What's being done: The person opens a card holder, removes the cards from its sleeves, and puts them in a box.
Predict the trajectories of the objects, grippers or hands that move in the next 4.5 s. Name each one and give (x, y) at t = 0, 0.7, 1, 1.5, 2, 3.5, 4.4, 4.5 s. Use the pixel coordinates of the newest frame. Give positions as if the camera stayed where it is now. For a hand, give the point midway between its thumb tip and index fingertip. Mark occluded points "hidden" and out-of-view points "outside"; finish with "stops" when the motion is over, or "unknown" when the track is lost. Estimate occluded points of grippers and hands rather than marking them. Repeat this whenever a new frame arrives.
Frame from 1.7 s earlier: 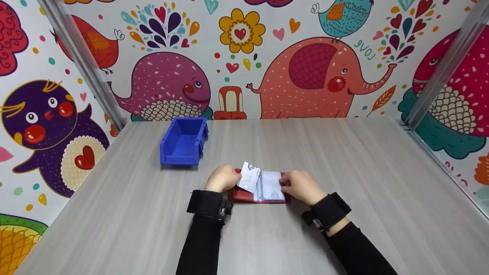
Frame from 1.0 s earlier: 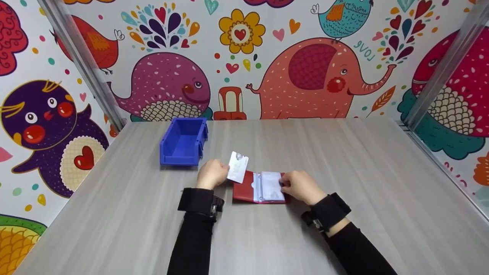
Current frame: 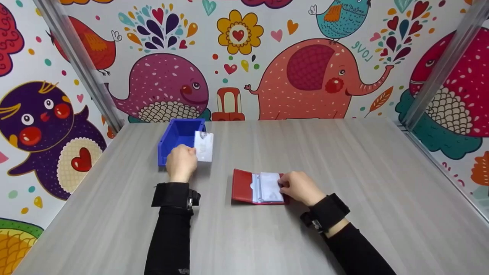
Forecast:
white card: (203, 146) (182, 141) (180, 142) (189, 150) stops
left hand: (193, 154) (174, 152) (172, 153) (177, 153) (177, 154) (206, 161) (235, 178) (237, 180)

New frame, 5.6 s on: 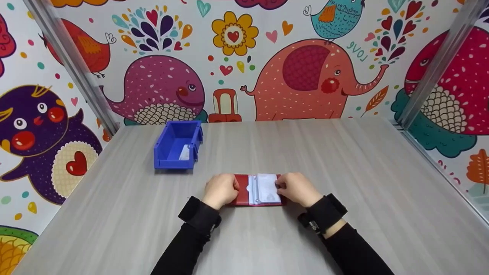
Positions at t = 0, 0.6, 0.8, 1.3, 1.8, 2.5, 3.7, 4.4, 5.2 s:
right hand: (279, 193) (278, 190) (276, 187) (277, 186) (276, 187) (278, 189) (272, 192) (270, 194) (269, 196)

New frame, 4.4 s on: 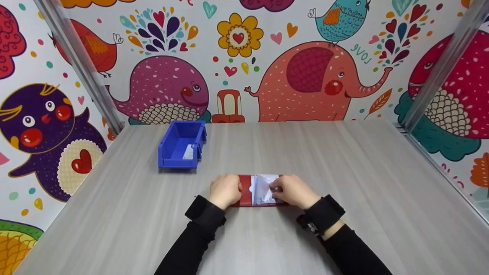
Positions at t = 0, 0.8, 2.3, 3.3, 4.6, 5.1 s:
left hand: (238, 196) (240, 194) (262, 195) (251, 191) (235, 191) (235, 192)

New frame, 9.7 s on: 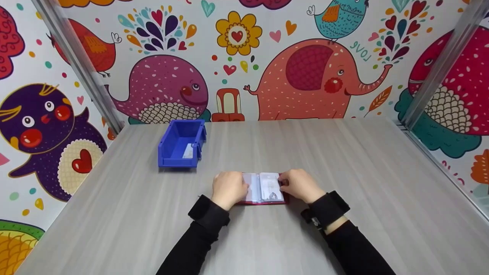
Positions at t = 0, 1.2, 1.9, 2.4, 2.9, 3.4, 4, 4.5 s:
white card: (270, 187) (270, 187) (270, 187) (270, 186) (270, 186) (269, 186) (262, 185) (259, 185)
left hand: (243, 191) (256, 198) (256, 195) (260, 195) (260, 195) (259, 195) (250, 195) (246, 195)

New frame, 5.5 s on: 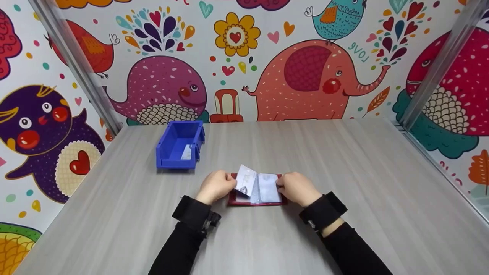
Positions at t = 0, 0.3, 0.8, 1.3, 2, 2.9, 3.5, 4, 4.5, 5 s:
white card: (245, 180) (233, 171) (212, 158) (197, 150) (177, 145) (177, 144) (182, 151) stops
left hand: (229, 188) (218, 182) (200, 171) (186, 165) (169, 160) (170, 158) (172, 156) (174, 156) (177, 158) (196, 159)

